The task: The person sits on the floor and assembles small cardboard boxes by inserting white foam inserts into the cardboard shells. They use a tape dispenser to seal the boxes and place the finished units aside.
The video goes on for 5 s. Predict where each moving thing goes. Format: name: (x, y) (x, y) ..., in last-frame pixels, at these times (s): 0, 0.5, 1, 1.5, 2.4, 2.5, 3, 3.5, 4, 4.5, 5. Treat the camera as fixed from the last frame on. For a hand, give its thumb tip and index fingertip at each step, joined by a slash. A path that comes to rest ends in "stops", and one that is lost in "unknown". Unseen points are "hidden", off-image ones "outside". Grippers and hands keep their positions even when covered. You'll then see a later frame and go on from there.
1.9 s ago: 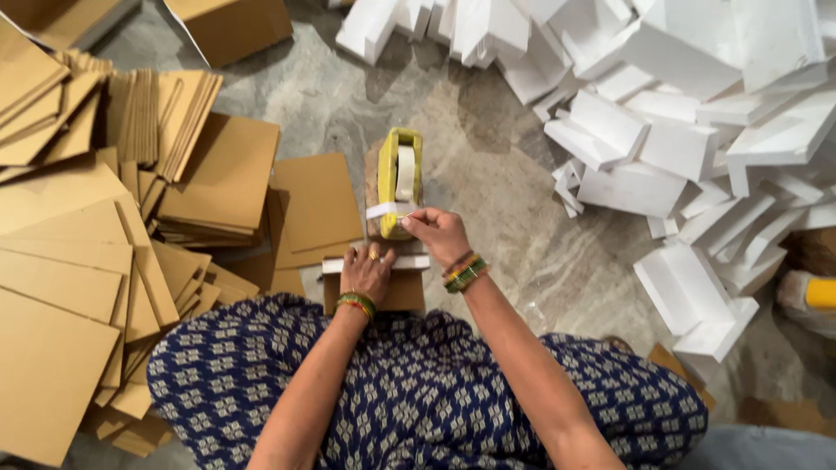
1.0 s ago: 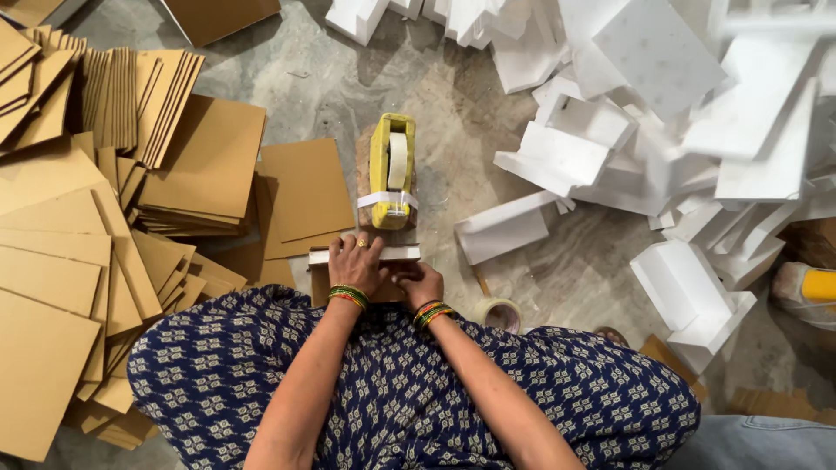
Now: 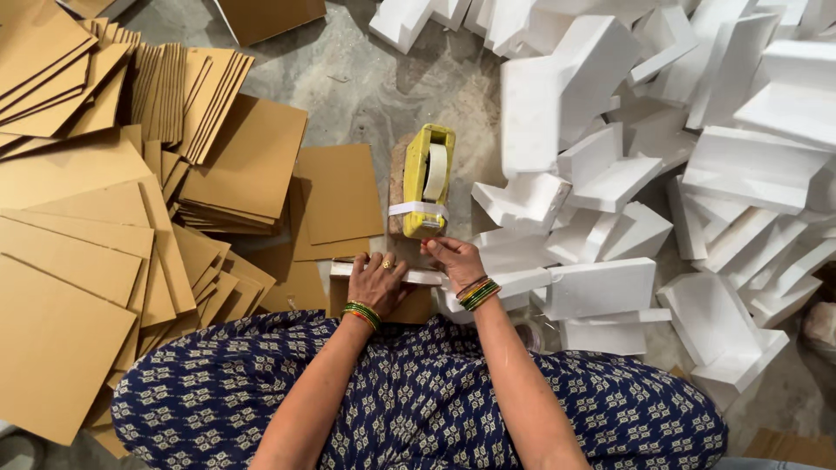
foam corner piece with cardboard covering: (387, 287) (387, 288) (381, 290) (393, 297) (426, 306) (427, 306) (435, 303) stops
left hand: (408, 288)/(399, 263) (407, 294)/(398, 264) (404, 293)/(402, 262) (385, 291)/(390, 264) (389, 300)/(396, 276) (389, 301)/(396, 277) (387, 296)/(398, 273) (399, 306)/(400, 277) (387, 300)/(403, 274) (387, 299)/(403, 272) (396, 295)/(402, 272)
right hand: (430, 244)/(426, 240) (405, 259)/(409, 257) (415, 257)/(413, 261) (446, 287)/(434, 275) (478, 214)/(486, 207) (448, 209)/(448, 212) (402, 319)/(400, 309) (405, 302)/(406, 299) (414, 327)/(416, 315) (407, 316)/(412, 308) (414, 305)/(422, 295)

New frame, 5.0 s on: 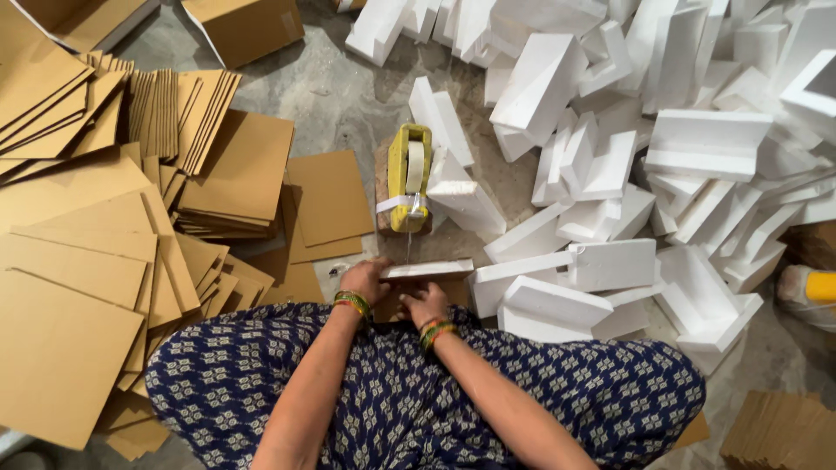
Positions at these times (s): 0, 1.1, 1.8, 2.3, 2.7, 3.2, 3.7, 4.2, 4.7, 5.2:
foam corner piece with cardboard covering: (426, 285) (418, 289) (408, 259) (419, 266) (387, 283) (388, 282) (382, 282) (379, 285) (382, 285) (385, 289)
left hand: (387, 283)/(391, 262) (394, 288)/(394, 265) (374, 266)/(358, 219) (405, 273)/(404, 241) (404, 280)/(407, 256) (400, 274)/(406, 252) (407, 286)/(398, 256) (401, 287)/(397, 256) (408, 287)/(400, 259) (402, 270)/(401, 261)
right hand: (405, 294)/(412, 284) (397, 258)/(405, 261) (421, 252)/(425, 225) (439, 264)/(450, 257) (434, 211)/(429, 214) (424, 298)/(424, 293) (409, 291)/(411, 282) (411, 250)/(414, 250) (407, 263)/(415, 261) (420, 281)/(421, 259)

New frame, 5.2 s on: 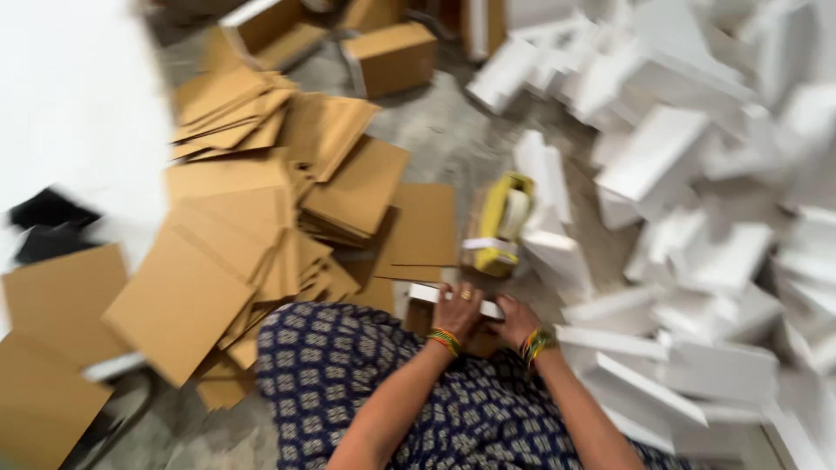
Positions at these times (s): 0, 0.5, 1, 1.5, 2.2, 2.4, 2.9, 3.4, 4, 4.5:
foam corner piece with cardboard covering: (453, 317) (445, 311) (470, 311) (486, 327) (501, 326) (502, 328) (499, 329) (497, 328) (495, 325) (490, 334)
left hand: (473, 301)/(474, 292) (410, 290)/(412, 281) (426, 291)/(436, 281) (441, 300)/(454, 286) (452, 304)/(457, 289) (451, 306)/(458, 289) (450, 310)/(458, 290) (461, 318)/(459, 293) stops
right hand: (489, 316)/(493, 294) (470, 313)/(479, 287) (506, 322)/(506, 296) (506, 236)/(501, 243) (462, 318)/(463, 310) (465, 320)/(468, 311) (462, 346)/(467, 334) (462, 328)/(463, 321) (476, 273)/(478, 271) (481, 289)/(486, 289)

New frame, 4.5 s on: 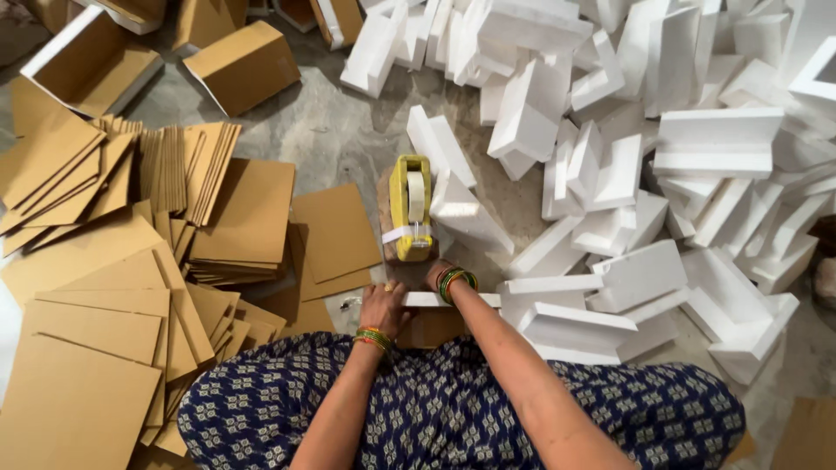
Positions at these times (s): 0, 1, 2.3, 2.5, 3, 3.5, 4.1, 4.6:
foam corner piece with cardboard covering: (441, 317) (442, 271) hidden hidden hidden hidden hidden hidden
white L-shaped foam insert: (469, 218) (469, 218) (489, 217) (502, 240) (407, 308) (409, 311) (387, 280) (395, 274)
brown creased cardboard sheet: (244, 210) (244, 210) (240, 211) (236, 210) (316, 221) (407, 315) (399, 297) (399, 302)
left hand: (410, 310)/(405, 284) (373, 316)/(345, 264) (287, 248)/(253, 241) (242, 238)/(239, 239) (243, 260)/(256, 261) (366, 310)/(359, 286) (365, 300)/(341, 280) (361, 293)/(349, 270)
right hand: (423, 277)/(429, 275) (489, 286)/(482, 255) (489, 189)/(500, 170) (543, 202)/(542, 192) (449, 271)/(448, 275) (454, 314)/(456, 296) (438, 294)/(456, 273) (428, 280)/(440, 261)

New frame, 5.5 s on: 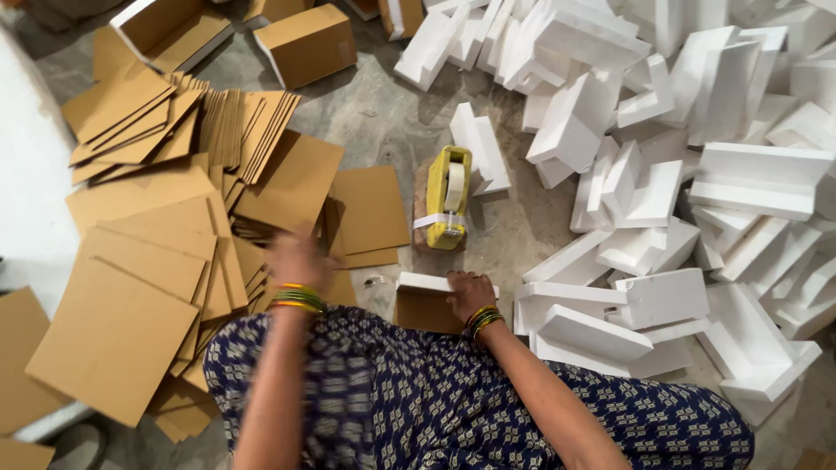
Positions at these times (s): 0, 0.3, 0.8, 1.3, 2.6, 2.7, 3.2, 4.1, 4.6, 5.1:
white L-shaped foam insert: (438, 285) (433, 288) (428, 290) (436, 286) (413, 286) (419, 284) (434, 262) (411, 272) stops
brown creased cardboard sheet: (430, 311) (427, 316) (428, 315) (447, 325) (414, 326) (424, 323) (437, 290) (413, 302) stops
large brown cardboard sheet: (114, 339) (107, 360) (19, 357) (359, 242) (418, 299) (423, 298) hidden hidden hidden hidden
left hand: (329, 263)/(299, 230) (171, 293)/(87, 312) (120, 307)/(88, 303) (303, 284)/(299, 237) (380, 313)/(389, 276) (385, 309)/(396, 275) (400, 291)/(375, 282) (435, 283)/(431, 261) stops
right hand: (451, 298)/(451, 282) (449, 302)/(450, 285) (451, 303)/(456, 283) (471, 292)/(470, 267) (457, 284)/(450, 257) (452, 293)/(450, 266) (450, 281)/(457, 257) (457, 289)/(454, 265) (450, 228)/(452, 228) (449, 308)/(452, 300)

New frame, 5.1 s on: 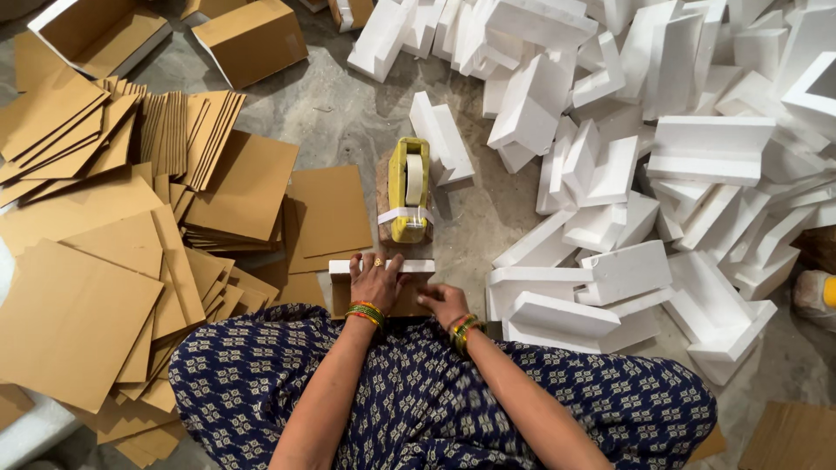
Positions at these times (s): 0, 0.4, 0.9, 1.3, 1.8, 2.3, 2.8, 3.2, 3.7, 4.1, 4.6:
white L-shaped foam insert: (383, 266) (379, 267) (380, 267) (384, 267) (412, 266) (423, 263) (428, 263) (436, 271) (436, 270) (435, 272) (435, 277)
brown creased cardboard sheet: (387, 295) (382, 296) (381, 295) (381, 295) (412, 296) (423, 292) (421, 291) (436, 297) (424, 299) stops
left hand: (405, 276)/(399, 255) (406, 284)/(393, 255) (402, 289)/(391, 258) (411, 286)/(395, 258) (389, 280)/(388, 253) (381, 272)/(388, 256) (383, 276)/(391, 256) (386, 278)/(394, 258) (390, 279)/(392, 253) (398, 279)/(400, 259) (397, 286)/(404, 263)
right hand: (419, 298)/(421, 290) (418, 295)/(425, 284) (411, 249)/(416, 251) (430, 265)/(426, 263) (437, 281)/(436, 259) (454, 258)/(450, 233) (416, 258)/(419, 251) (400, 289)/(402, 287) (419, 269)/(423, 270) (409, 223)/(406, 229) (413, 235)/(412, 237)

